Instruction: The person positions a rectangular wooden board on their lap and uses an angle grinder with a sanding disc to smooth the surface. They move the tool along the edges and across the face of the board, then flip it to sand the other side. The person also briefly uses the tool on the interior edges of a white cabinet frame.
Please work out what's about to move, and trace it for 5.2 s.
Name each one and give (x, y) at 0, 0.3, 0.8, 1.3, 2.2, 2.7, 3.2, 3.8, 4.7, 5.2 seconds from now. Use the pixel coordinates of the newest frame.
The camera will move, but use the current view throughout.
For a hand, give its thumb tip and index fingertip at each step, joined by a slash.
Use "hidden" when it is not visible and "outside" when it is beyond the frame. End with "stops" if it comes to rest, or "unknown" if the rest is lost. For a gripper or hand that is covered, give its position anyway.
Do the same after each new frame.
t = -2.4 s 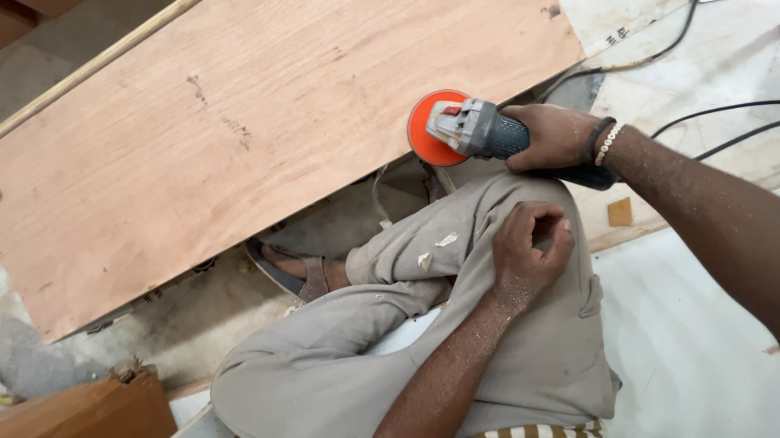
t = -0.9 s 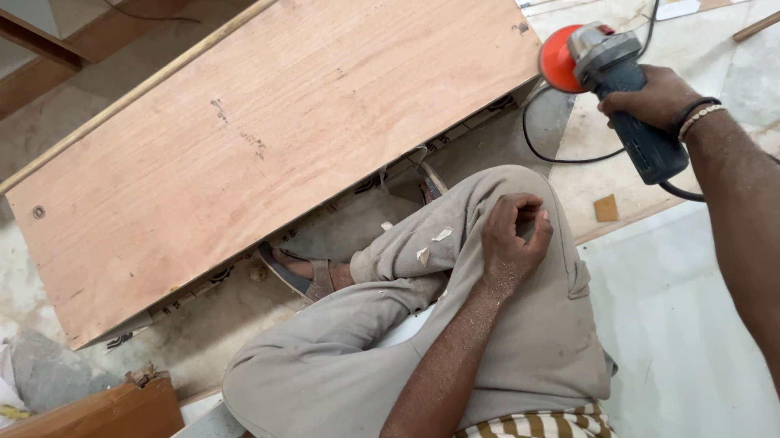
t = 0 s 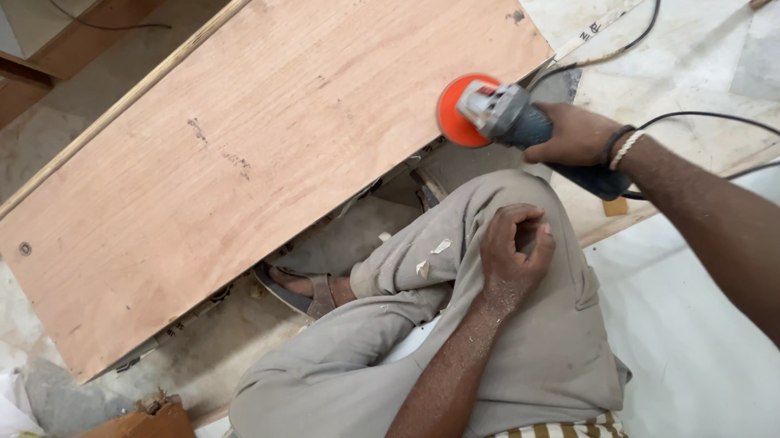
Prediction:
angle grinder with orange sanding disc: (524, 127) (563, 115) (638, 71) (521, 136) (564, 119) (624, 101) (531, 93) (444, 133) (374, 213) (374, 219)
left hand: (543, 229)/(537, 212) (546, 230)/(540, 215) (543, 231)/(537, 214) (547, 238)/(542, 221) (547, 241)/(543, 224) (543, 240)/(536, 223) (379, 219)/(330, 187) (363, 235)/(353, 231) (444, 265)/(435, 244) (445, 268)/(435, 250)
right hand: (528, 161)/(532, 120) (559, 145)/(572, 112) (616, 90)/(624, 80) (527, 167)/(532, 130) (565, 150)/(579, 118) (612, 127)/(625, 107) (513, 118)/(523, 82) (442, 142)/(431, 137) (364, 244)/(376, 222) (367, 251)/(379, 222)

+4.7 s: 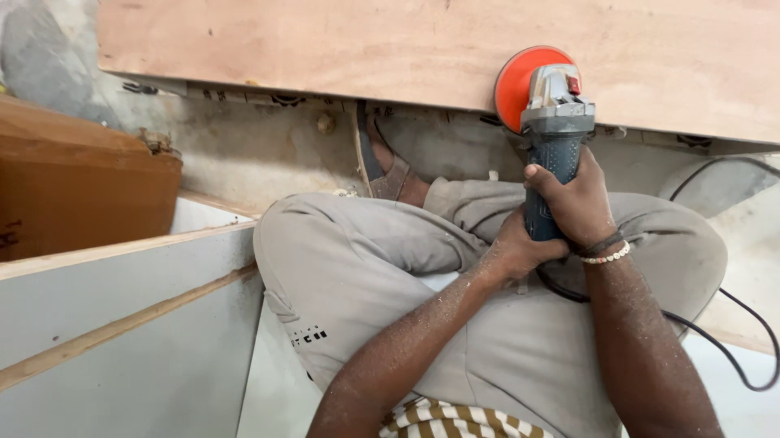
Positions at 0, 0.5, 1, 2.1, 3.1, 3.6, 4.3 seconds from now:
angle grinder with orange sanding disc: (552, 144) (539, 148) (551, 152) (475, 127) (703, 150) (718, 166) (718, 170)
left hand: (571, 246)/(562, 219) (567, 250)/(556, 224) (570, 250)/(563, 225) (533, 205)/(524, 190) (644, 258)/(610, 193) (585, 138)/(540, 128) (484, 182)/(493, 183)
right hand: (532, 168)/(550, 155) (517, 176)/(542, 156) (527, 174)/(552, 162) (460, 153)/(489, 128) (740, 169)/(674, 155) (759, 173)/(692, 160) (762, 173)/(692, 157)

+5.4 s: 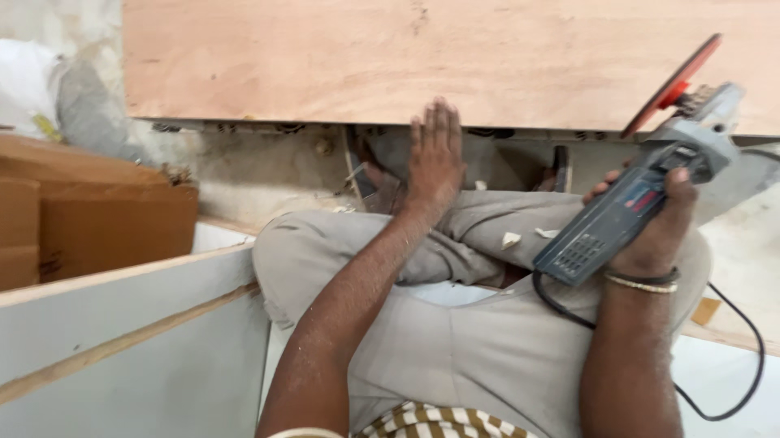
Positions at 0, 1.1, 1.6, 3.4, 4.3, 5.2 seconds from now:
angle grinder with orange sanding disc: (641, 180) outside outside hidden (658, 204) (756, 229)
left hand: (461, 160)/(452, 105) (649, 177)/(712, 147) (628, 179)/(662, 111) (265, 122)/(282, 130) (468, 132)/(469, 141) (634, 144)/(619, 157)
right hand: (685, 178)/(634, 169) outside/(767, 222) outside (629, 175)/(629, 176) (674, 182)/(665, 170) outside/(739, 212)

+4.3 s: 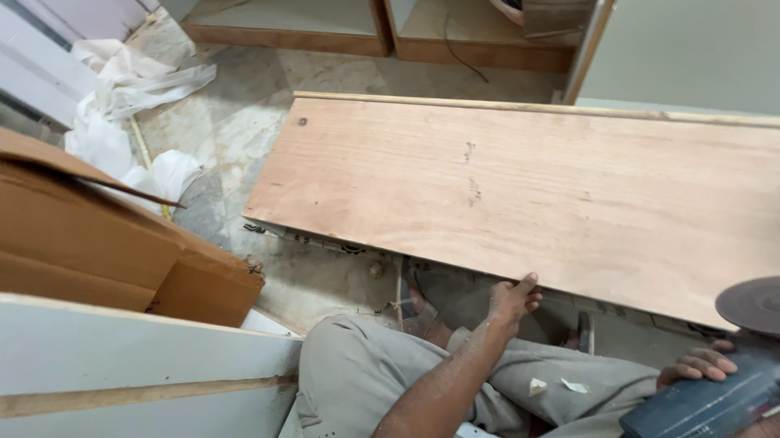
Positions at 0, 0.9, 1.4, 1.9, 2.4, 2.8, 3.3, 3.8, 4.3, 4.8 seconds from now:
angle grinder with orange sanding disc: (725, 387) outside outside outside outside outside outside outside outside outside
left hand: (532, 275)/(531, 283) (693, 321)/(679, 330) (745, 349)/outside outside outside outside/(779, 435) outside/(745, 423) outside/(739, 419) outside/(733, 436) outside
right hand: (740, 367)/(728, 352) outside outside outside outside outside outside outside outside outside

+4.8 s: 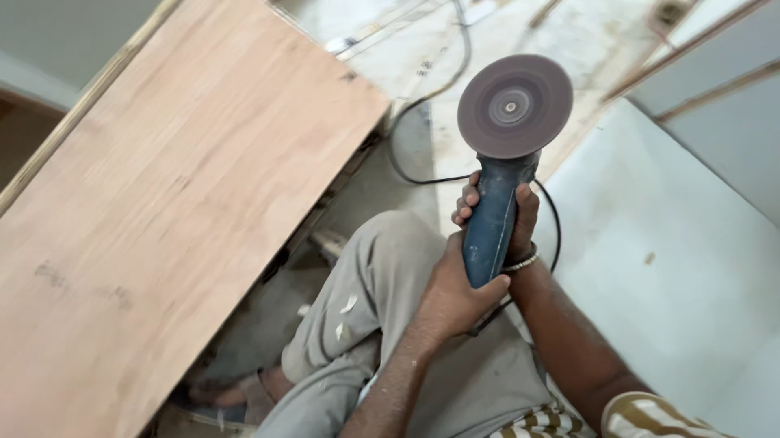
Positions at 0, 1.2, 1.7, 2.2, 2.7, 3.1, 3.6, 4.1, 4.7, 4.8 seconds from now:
angle grinder with orange sanding disc: (502, 180) (569, 240) (583, 251) (581, 251) (578, 252) (576, 253) (576, 253) (576, 253) hidden hidden
plywood cabinet box with white interior: (171, 225) (171, 225) (171, 225) (171, 225) (177, 286) (171, 301) (192, 275) (192, 264) (206, 262) (201, 272)
left hand: (506, 283)/(472, 243) (558, 334)/(542, 293) (238, 379)/(254, 359) (180, 429)/(190, 408) outside/(186, 427) outside outside outside outside outside
right hand: (529, 186)/(475, 184) (541, 257)/(558, 264) (540, 264)/(577, 265) (263, 324)/(279, 314) (273, 267)/(273, 271) (271, 273)/(270, 281) (287, 272)/(282, 277) (336, 200)/(308, 156) (322, 219)/(311, 183) (307, 229)/(299, 175)

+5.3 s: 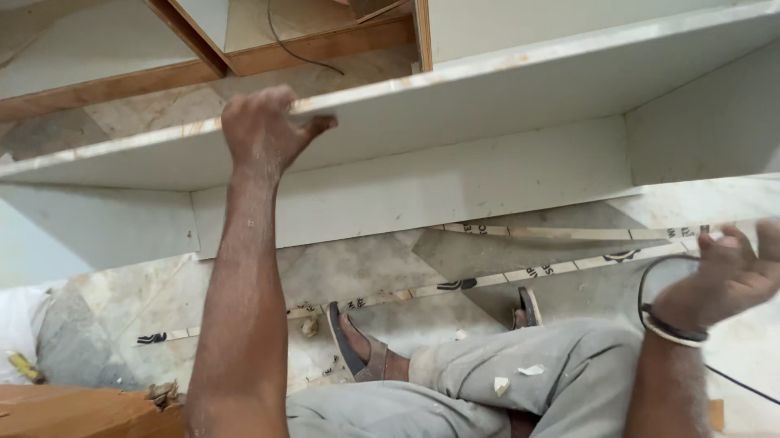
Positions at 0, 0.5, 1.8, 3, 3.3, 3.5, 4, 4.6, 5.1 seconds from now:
plywood cabinet box with white interior: (402, 152) (409, 147) (428, 174) (362, 218) (271, 256) (267, 261) (381, 221) stops
left hand: (342, 127)/(288, 123) (355, 93)/(296, 104) (348, 131)/(296, 143) (169, 348)/(134, 360) (19, 329)/outside (8, 306)/outside (343, 274)/(330, 262) (464, 374)/(449, 326) (452, 364)/(437, 326)
right hand: (721, 241)/(755, 232) (700, 245)/(712, 232) outside (457, 304)/(460, 283) (456, 309)/(468, 286) (453, 313)/(466, 290) (479, 299)/(474, 280) (751, 383)/(747, 375) (569, 301)/(572, 291)

